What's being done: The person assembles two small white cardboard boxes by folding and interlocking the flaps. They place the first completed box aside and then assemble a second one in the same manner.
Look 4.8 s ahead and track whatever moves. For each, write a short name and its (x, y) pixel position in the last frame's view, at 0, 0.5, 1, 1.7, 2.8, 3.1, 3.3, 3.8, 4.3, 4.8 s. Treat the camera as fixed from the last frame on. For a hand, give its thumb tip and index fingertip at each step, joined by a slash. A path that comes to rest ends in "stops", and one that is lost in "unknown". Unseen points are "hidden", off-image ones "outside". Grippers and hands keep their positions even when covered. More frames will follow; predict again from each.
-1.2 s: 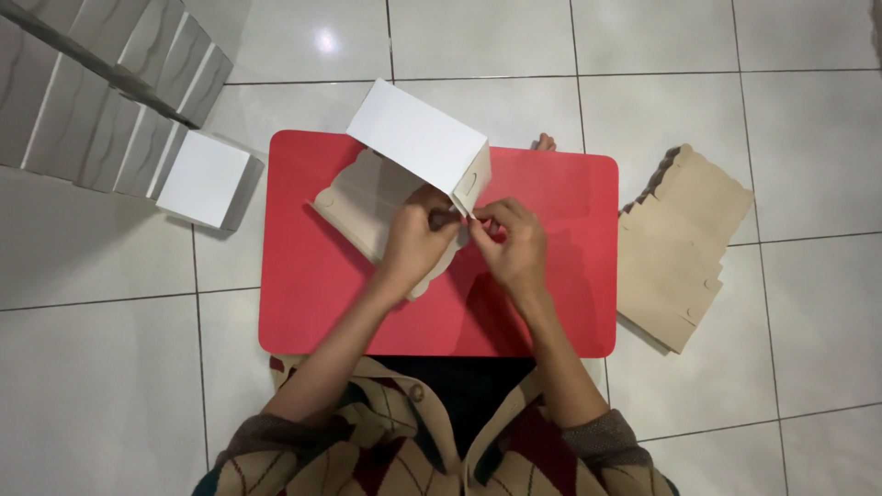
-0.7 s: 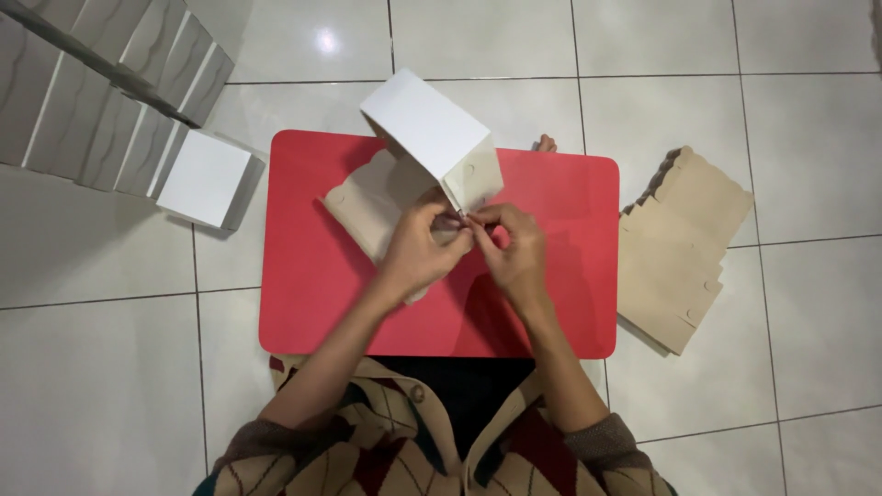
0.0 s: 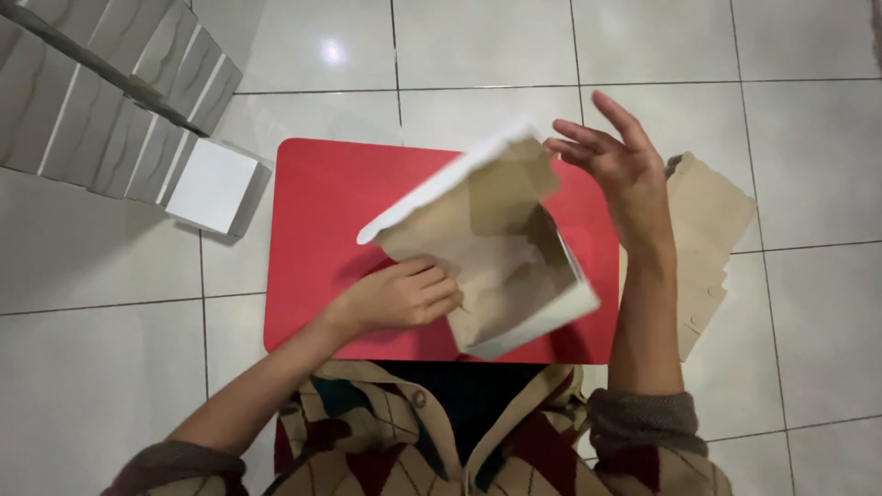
white cardboard box with scalloped lid: (489, 248) (463, 196) (467, 199) (458, 191) (434, 170) (454, 198) (475, 212) (447, 267) (448, 273) (456, 259)
left hand: (458, 300)/(449, 297) (482, 217)/(481, 198) (490, 225)/(480, 222) (498, 214)/(495, 208) (479, 218)/(477, 208) (439, 223)/(436, 220) (430, 244)/(431, 247) (457, 228)/(467, 234) (461, 252)/(462, 218) (468, 274)/(482, 229)
right hand: (602, 172)/(601, 97) (526, 199)/(527, 195) (520, 208)/(519, 207) (511, 215)/(516, 221) (471, 227)/(484, 222) (573, 164)/(577, 130) (565, 157)/(540, 141) (486, 260)/(495, 254) (487, 259)/(490, 254) (497, 240)/(495, 239)

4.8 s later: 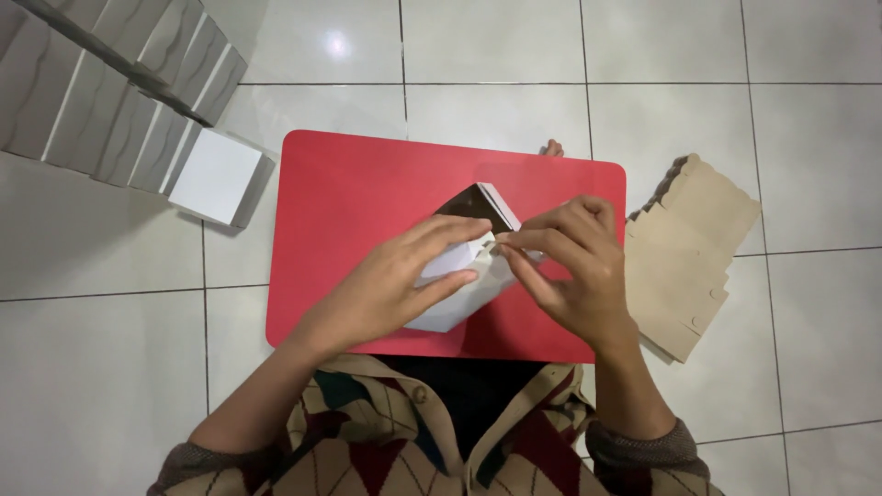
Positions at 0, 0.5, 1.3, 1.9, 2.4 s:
white cardboard box with scalloped lid: (462, 262) (461, 251) (481, 246) (454, 205) (468, 193)
left hand: (474, 277)/(489, 232) (475, 283)/(493, 219) (483, 275)/(475, 173) (455, 170)/(457, 136) (405, 152)/(414, 117)
right hand: (504, 242)/(502, 241) (490, 237)/(491, 234) (517, 231)/(519, 225) (479, 280)/(540, 195) (535, 172)/(537, 154)

